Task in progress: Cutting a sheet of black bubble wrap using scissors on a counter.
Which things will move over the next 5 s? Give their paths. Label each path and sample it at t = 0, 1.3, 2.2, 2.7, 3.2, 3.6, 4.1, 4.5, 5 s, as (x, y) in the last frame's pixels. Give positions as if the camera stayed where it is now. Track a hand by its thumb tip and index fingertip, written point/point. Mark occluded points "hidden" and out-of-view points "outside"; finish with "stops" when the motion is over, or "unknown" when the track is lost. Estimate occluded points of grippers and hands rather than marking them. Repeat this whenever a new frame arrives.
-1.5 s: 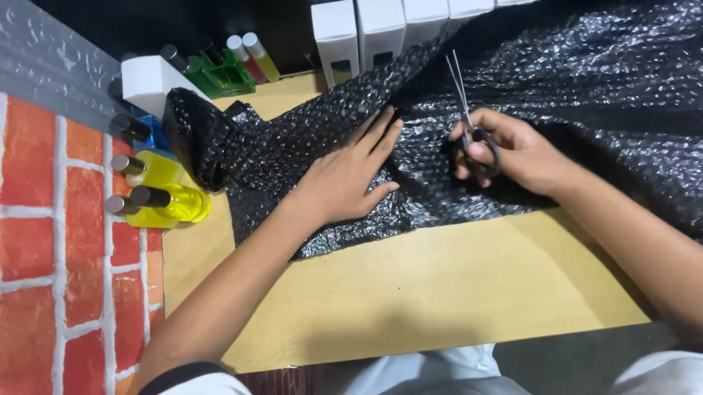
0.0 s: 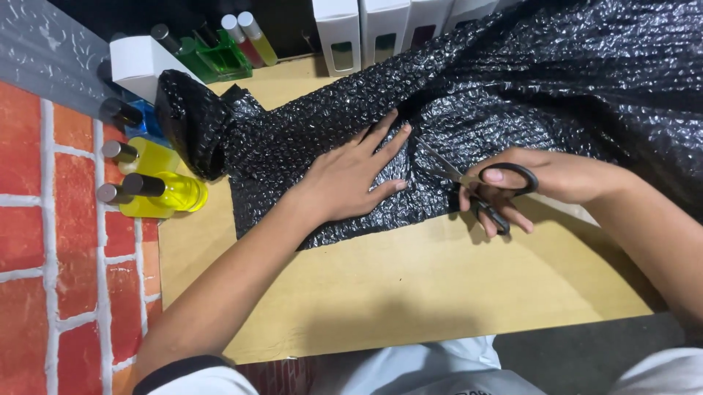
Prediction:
black-handled scissors: (466, 181) (461, 190) (433, 199) (431, 192) (434, 188) (435, 191) (443, 192) (437, 184) (431, 181)
left hand: (407, 185)/(410, 124) (393, 173)/(387, 166) (421, 191)/(405, 183) (391, 145)/(402, 115) (389, 146)/(402, 100) (408, 165)/(422, 128) (408, 167)/(420, 134) (410, 169)/(414, 122) (406, 166)/(411, 125)
right hand: (486, 178)/(464, 217) (468, 200)/(455, 225) (430, 216)/(420, 225) (431, 222)/(414, 214) (435, 221)/(410, 186) (436, 220)/(413, 212) (446, 219)/(429, 208) (439, 208)/(422, 208) (434, 207)/(421, 204)

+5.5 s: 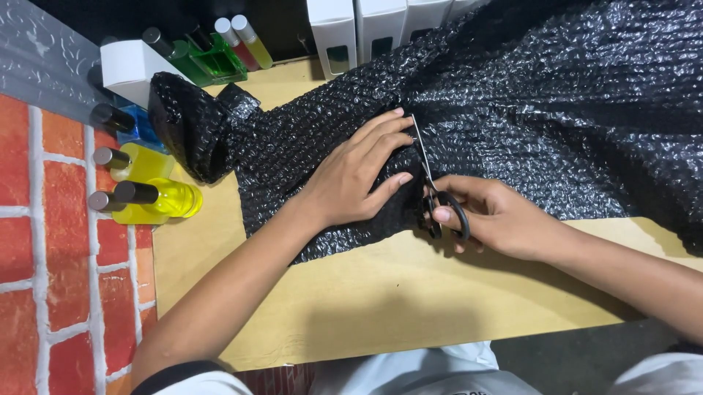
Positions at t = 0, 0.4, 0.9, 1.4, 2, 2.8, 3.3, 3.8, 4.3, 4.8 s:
black-handled scissors: (431, 185) (429, 183) (429, 185) (429, 188) (459, 206) (483, 125) (485, 118) (485, 113) (483, 112) (476, 118)
black bubble wrap sheet: (483, 123) (486, 123) (485, 123) (485, 124) (485, 123) (480, 105) (480, 98) (485, 94) stops
left hand: (410, 174)/(412, 143) (410, 173)/(412, 142) (410, 176)/(411, 145) (410, 177)/(412, 146) (402, 174)/(396, 116) stops
right hand: (430, 213)/(416, 207) (429, 211)/(416, 206) (428, 213)/(416, 210) (425, 215)/(414, 211) (477, 240)/(452, 235) (500, 172)/(461, 135) (499, 157)/(462, 123) (495, 154)/(464, 125) (489, 155)/(461, 124) (483, 155)/(458, 120)

